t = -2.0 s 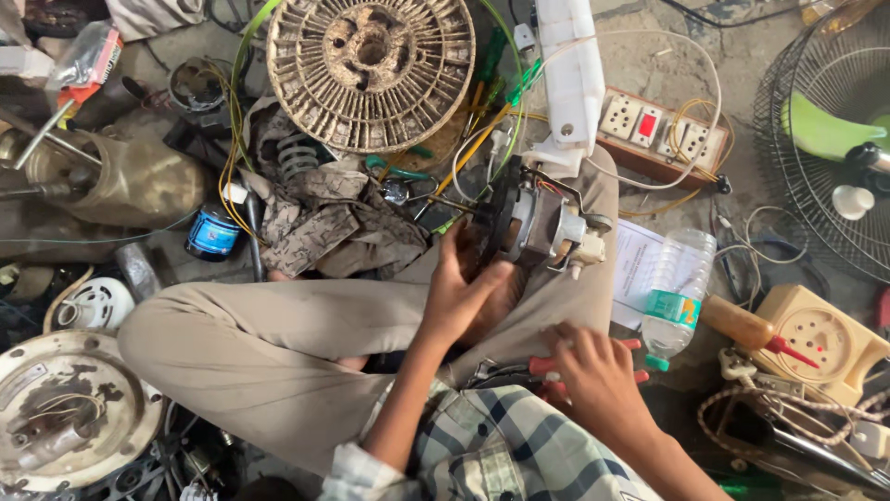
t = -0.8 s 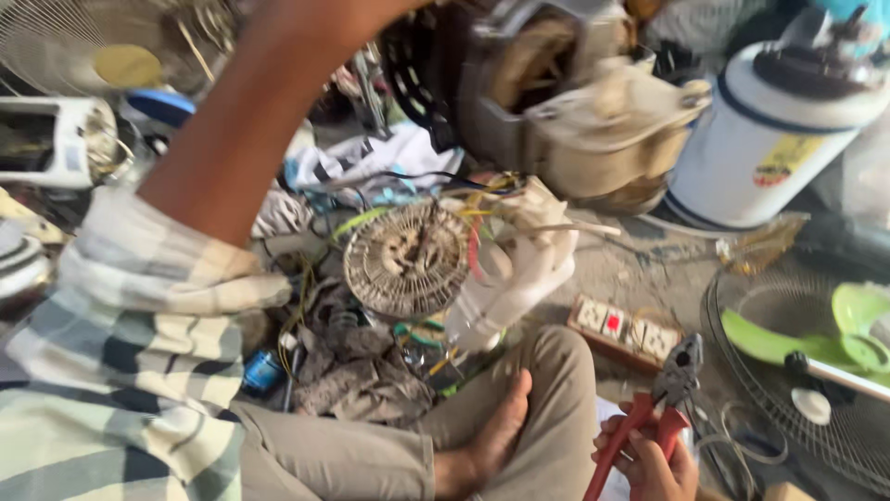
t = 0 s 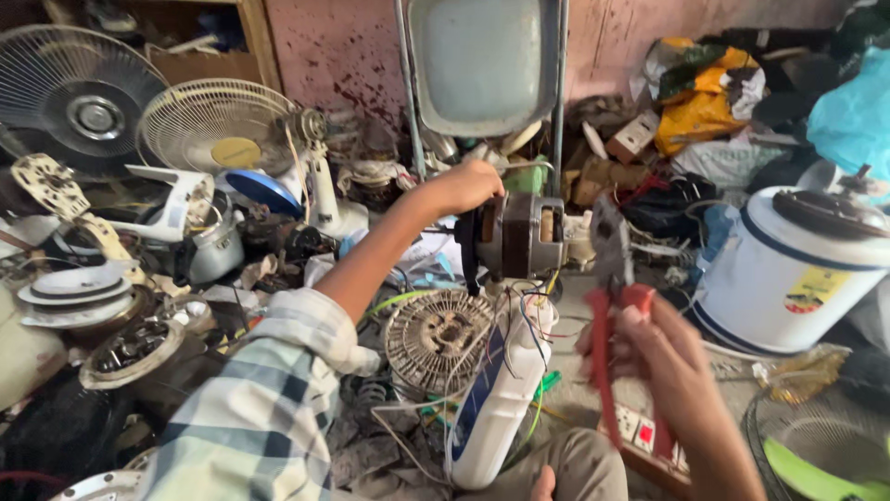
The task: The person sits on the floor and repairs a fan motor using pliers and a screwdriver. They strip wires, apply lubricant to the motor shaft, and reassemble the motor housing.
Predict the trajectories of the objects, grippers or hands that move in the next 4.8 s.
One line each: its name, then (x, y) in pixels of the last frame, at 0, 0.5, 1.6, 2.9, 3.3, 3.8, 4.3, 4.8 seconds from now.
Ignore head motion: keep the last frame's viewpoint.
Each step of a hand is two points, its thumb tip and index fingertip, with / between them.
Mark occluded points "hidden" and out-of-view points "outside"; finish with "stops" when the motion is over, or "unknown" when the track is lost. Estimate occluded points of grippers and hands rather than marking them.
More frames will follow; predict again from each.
fan motor on white plastic stand: (523, 244) (513, 272) (473, 259) (580, 263) (574, 265) (557, 262) (542, 269) (529, 264)
red-handled pliers: (620, 303) (664, 241) hidden hidden hidden hidden hidden hidden
left hand: (496, 184)/(500, 195) (508, 202)/(516, 216) (451, 202)/(464, 211) (490, 254)/(485, 247) (484, 253)/(481, 265) (470, 282)/(464, 251) (453, 269)/(454, 256) (537, 371)/(526, 340)
right hand: (631, 315)/(603, 302) (658, 261)/(654, 236) (664, 275)/(667, 228) (645, 262)/(638, 250) (632, 262)/(627, 242) (617, 257)/(610, 238) (603, 258)/(593, 242) (586, 244)/(578, 231)

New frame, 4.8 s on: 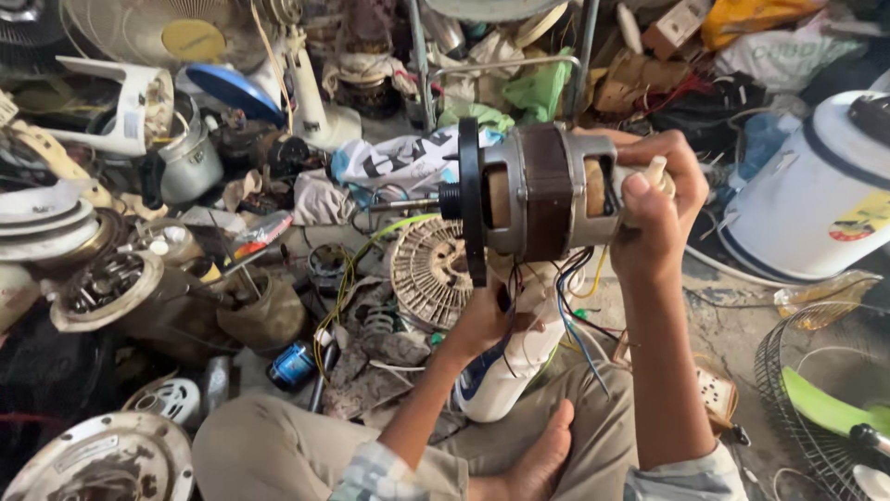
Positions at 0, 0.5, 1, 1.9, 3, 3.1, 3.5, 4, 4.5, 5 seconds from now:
fan motor on white plastic stand: (545, 198) (564, 201) (568, 205) (596, 230) (456, 181) (439, 177) (421, 165) (413, 156) (384, 164) (421, 172)
red-handled pliers: hidden hidden hidden hidden hidden hidden hidden (475, 310) (464, 282) (384, 336)
left hand: (544, 317)/(531, 278) (508, 287)/(509, 275) (533, 271)/(553, 264) (545, 319)/(552, 292) (461, 263)/(473, 244) (458, 257)/(476, 243) (447, 239)/(475, 232) (437, 227)/(471, 225) (358, 272)/(389, 254) (429, 255)/(451, 222)
right hand: (640, 187)/(625, 163) (653, 180)/(638, 165) (661, 175)/(634, 160) (701, 221)/(679, 214) (539, 390)/(541, 376) (529, 395)/(530, 383) (508, 392)/(506, 381) (465, 315)/(442, 304) (419, 266)/(412, 242) (358, 326)/(355, 334)

